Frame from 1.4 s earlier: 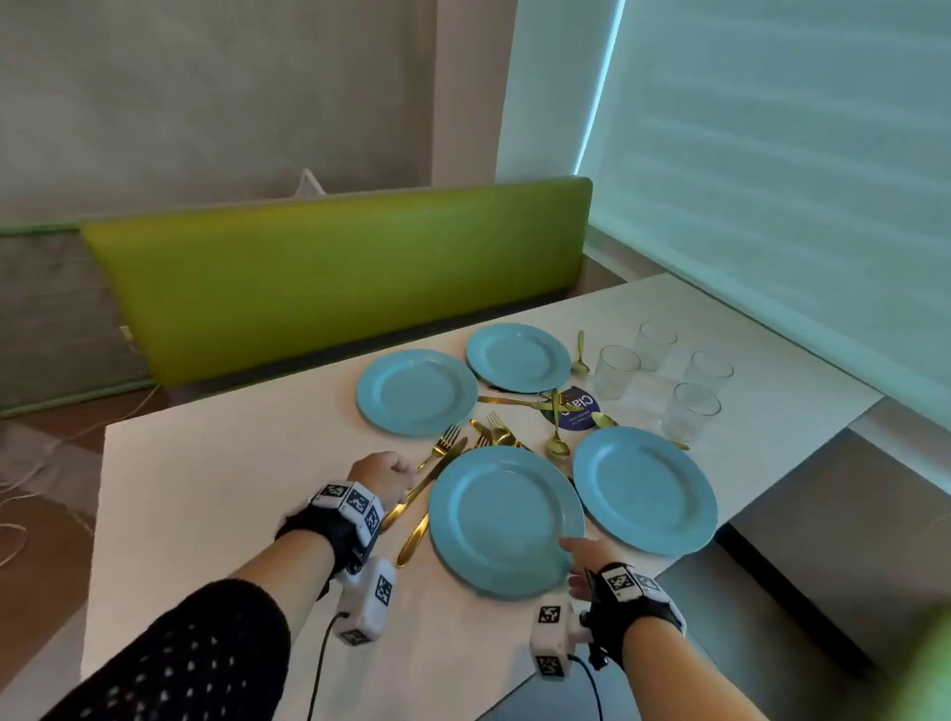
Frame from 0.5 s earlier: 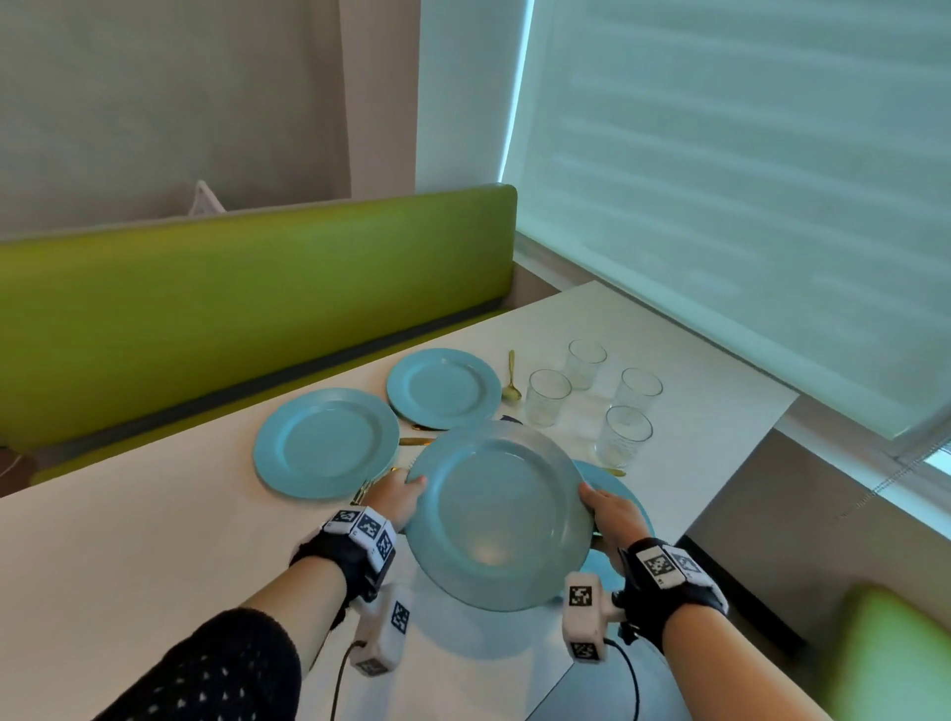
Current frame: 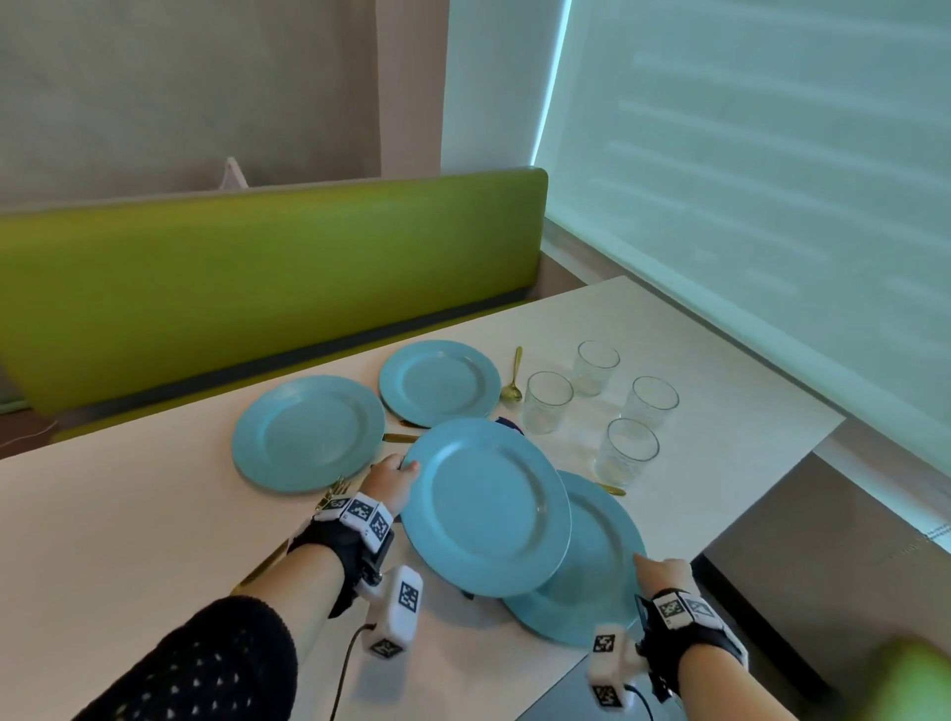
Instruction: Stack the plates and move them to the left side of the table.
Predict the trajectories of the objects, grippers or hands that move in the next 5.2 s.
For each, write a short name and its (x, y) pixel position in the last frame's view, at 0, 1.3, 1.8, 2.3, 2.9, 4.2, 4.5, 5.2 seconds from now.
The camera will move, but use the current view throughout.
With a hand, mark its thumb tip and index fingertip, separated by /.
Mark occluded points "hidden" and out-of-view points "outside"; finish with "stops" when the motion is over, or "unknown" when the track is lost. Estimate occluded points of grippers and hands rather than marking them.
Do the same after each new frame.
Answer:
light blue plate: (486, 505) (453, 513) (402, 446) (425, 416) (372, 403) (310, 398) (319, 395) (352, 384)
light blue plate: (308, 433) (308, 433) (308, 433) (302, 435) (257, 416) hidden hidden hidden
light blue plate: (438, 382) (438, 382) (438, 382) (438, 382) (438, 382) (445, 382) (447, 381) (428, 344)
left hand: (416, 462)/(417, 474) (366, 466)/(362, 456) (321, 427)/(323, 451) (259, 452)/(257, 466) (185, 417)/(196, 424) (216, 396)/(229, 404) (227, 394)/(238, 402) (261, 374)/(270, 385)
right hand: (625, 557)/(646, 580) (561, 519)/(551, 525) (482, 404)/(459, 423) (485, 371)/(480, 396) (443, 352)/(435, 371) (472, 393)/(480, 394) (474, 394)/(480, 396) (455, 346)/(446, 357)

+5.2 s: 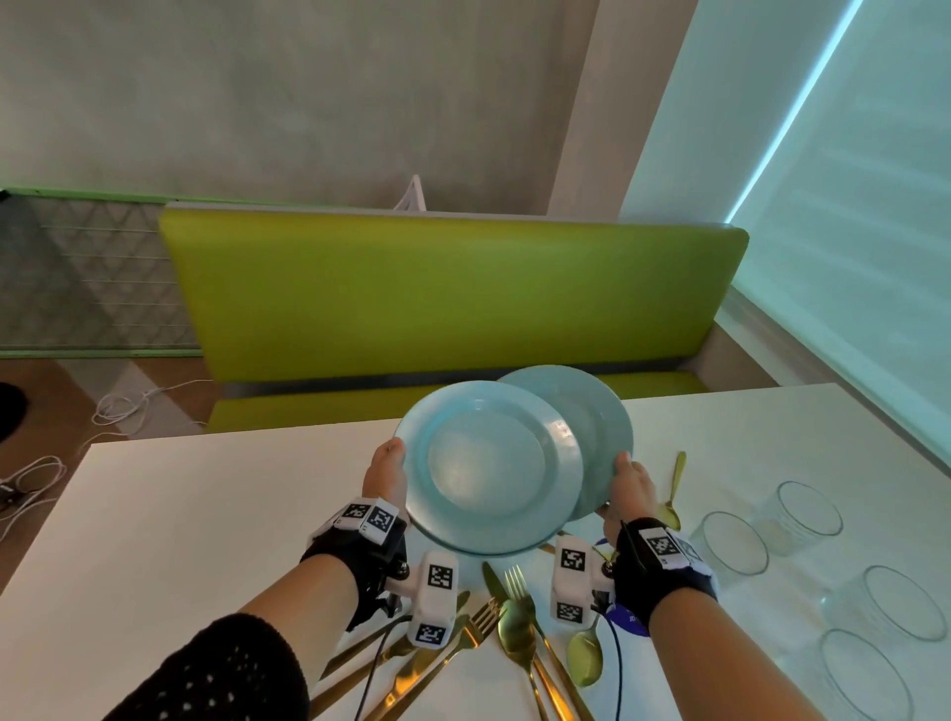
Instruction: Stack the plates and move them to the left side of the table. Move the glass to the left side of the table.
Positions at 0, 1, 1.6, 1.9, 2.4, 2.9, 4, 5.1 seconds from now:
light blue plate: (489, 467) (274, 540) (228, 566) (225, 575) (220, 572) (191, 536) (184, 516) (184, 516)
left hand: (401, 435)/(404, 441) (173, 494)/(185, 524) (116, 530)/(126, 551) (103, 531)/(127, 559) (90, 532)/(107, 577) (32, 494)/(82, 528) (289, 463)/(289, 454) (559, 496)/(555, 486)
right hand: (620, 454)/(602, 459) (342, 509)/(354, 518) (287, 548)/(301, 540) (282, 567)/(296, 554) (291, 545)/(312, 556) (252, 517)/(276, 527) (442, 565)/(443, 568) (682, 560)/(731, 547)

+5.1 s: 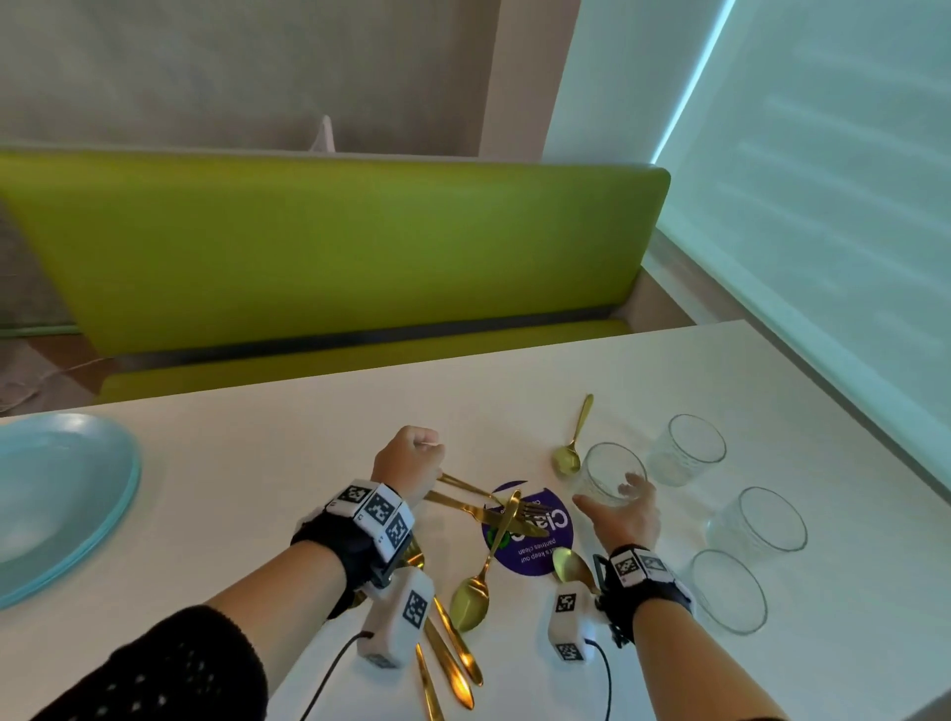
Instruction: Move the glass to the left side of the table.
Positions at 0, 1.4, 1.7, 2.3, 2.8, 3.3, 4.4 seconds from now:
clear drinking glass: (609, 477) (600, 555) (584, 539) (289, 599) outside outside outside
clear drinking glass: (719, 593) (719, 593) (714, 592) (491, 568) (28, 656) outside outside
left hand: (439, 445)/(439, 435) (627, 588)/(590, 514) (609, 568)/(576, 506) (338, 631)/(320, 540) outside outside outside
right hand: (576, 498)/(624, 481) (687, 643)/(756, 627) (666, 613)/(733, 588) (454, 593)/(520, 541) (36, 691)/(149, 590) outside/(18, 625) (54, 676)/(178, 550)

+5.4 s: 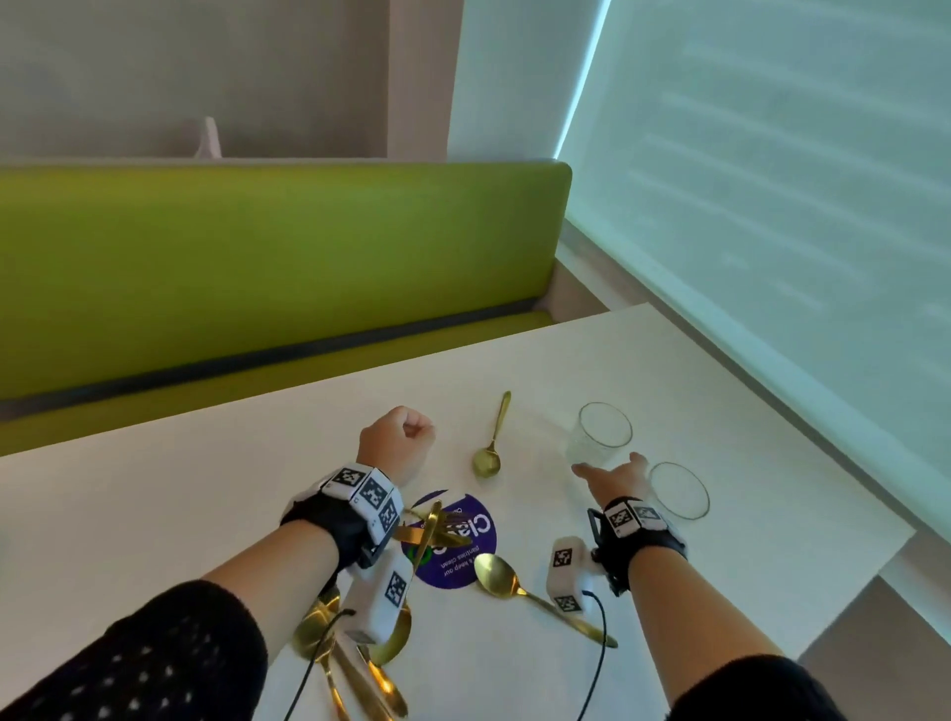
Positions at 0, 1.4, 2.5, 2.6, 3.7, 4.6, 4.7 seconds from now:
clear drinking glass: (597, 437) (551, 475) (466, 497) (427, 531) outside outside outside
clear drinking glass: (673, 494) (673, 494) (655, 521) (626, 534) outside outside outside
left hand: (432, 427)/(430, 428) (574, 519)/(538, 459) (495, 550)/(460, 493) (453, 599)/(422, 522) outside outside outside
right hand: (579, 466)/(635, 458) (578, 524)/(597, 502) (620, 543)/(671, 527) (587, 563)/(640, 538) outside outside outside

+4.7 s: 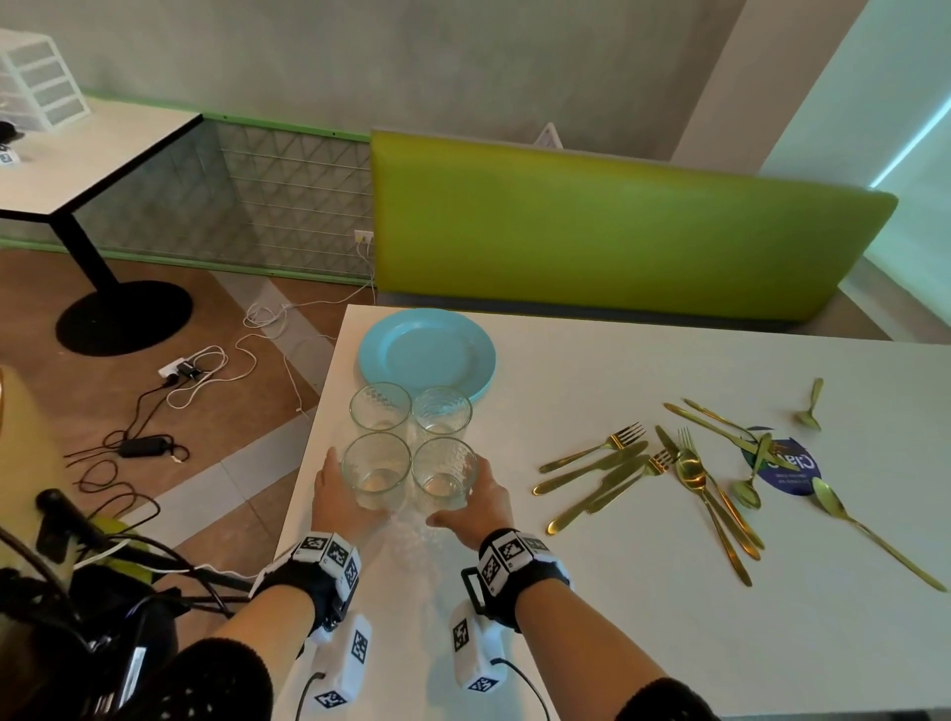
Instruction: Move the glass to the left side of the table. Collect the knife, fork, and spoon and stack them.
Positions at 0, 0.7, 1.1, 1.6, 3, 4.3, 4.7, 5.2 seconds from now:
gold fork: (594, 447) (594, 447) (594, 447) (612, 444) (655, 428) (641, 415) (672, 422) (675, 417)
gold fork: (636, 479) (636, 479) (636, 479) (636, 479) (657, 433) hidden hidden hidden
gold fork: (707, 483) (707, 483) (707, 483) (707, 483) (707, 483) (708, 430) (682, 423) hidden
left hand: (398, 512)/(331, 451) (508, 453)/(469, 374) (614, 445)/(597, 436) (600, 446)/(588, 455) (653, 429)/(662, 436) (645, 420)/(649, 427) (679, 418)/(684, 430) (673, 411)/(682, 424)
right hand: (428, 517)/(467, 458) (563, 525)/(591, 472) (686, 524)/(699, 509) (647, 483)/(659, 505) (653, 434)/(654, 442) (706, 432)/(707, 447) (677, 424)/(681, 436) (672, 419)/(684, 425)

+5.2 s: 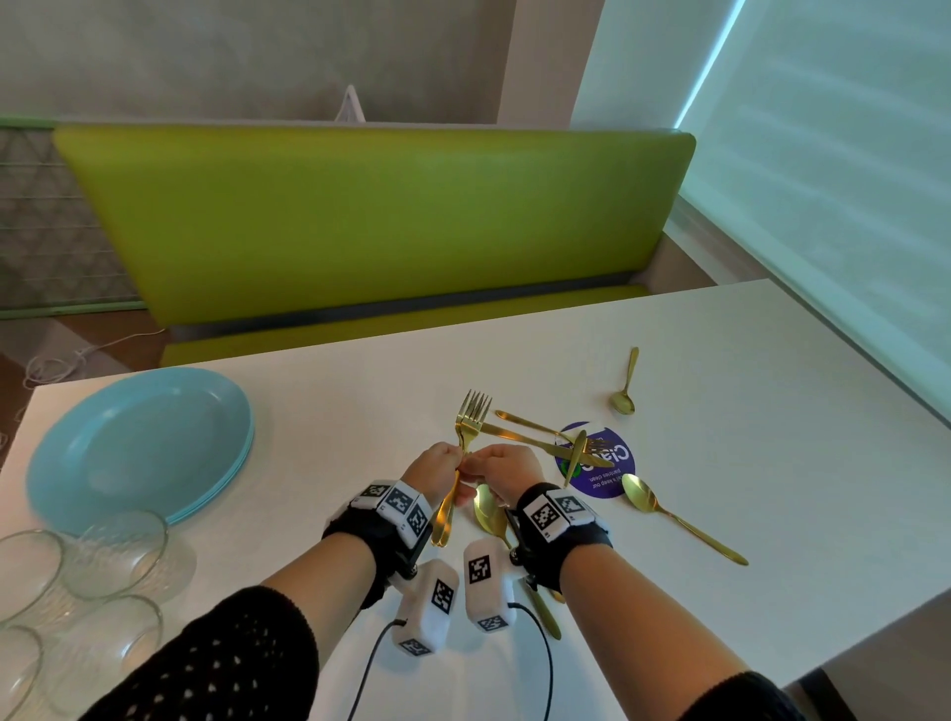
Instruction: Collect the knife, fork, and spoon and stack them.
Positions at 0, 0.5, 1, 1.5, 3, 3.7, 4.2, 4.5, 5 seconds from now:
gold fork: (459, 458) (445, 425) (421, 411) (396, 410) (444, 476) (427, 468) (417, 451) (407, 532) (428, 510)
gold fork: (538, 427) (538, 427) (531, 412) (483, 406) hidden hidden hidden hidden hidden
small gold spoon: (574, 461) (574, 461) (574, 461) (574, 461) (574, 461) (545, 459) (464, 486) (417, 525) (417, 530)
left hand: (457, 450)/(468, 465) (439, 432)/(453, 441) (416, 423)/(428, 429) (393, 424)/(403, 424) (444, 484)/(457, 490) (434, 472)/(437, 477) (422, 476)/(425, 466) (432, 524)/(442, 508) (430, 522)/(443, 519)
right hand: (459, 460)/(467, 468) (500, 432)/(502, 437) (556, 429)/(556, 425) (497, 435)/(497, 428) (534, 475)/(537, 474) (558, 472)/(563, 480) (484, 452)/(480, 453) (438, 471)/(436, 471) (452, 539)/(454, 522)

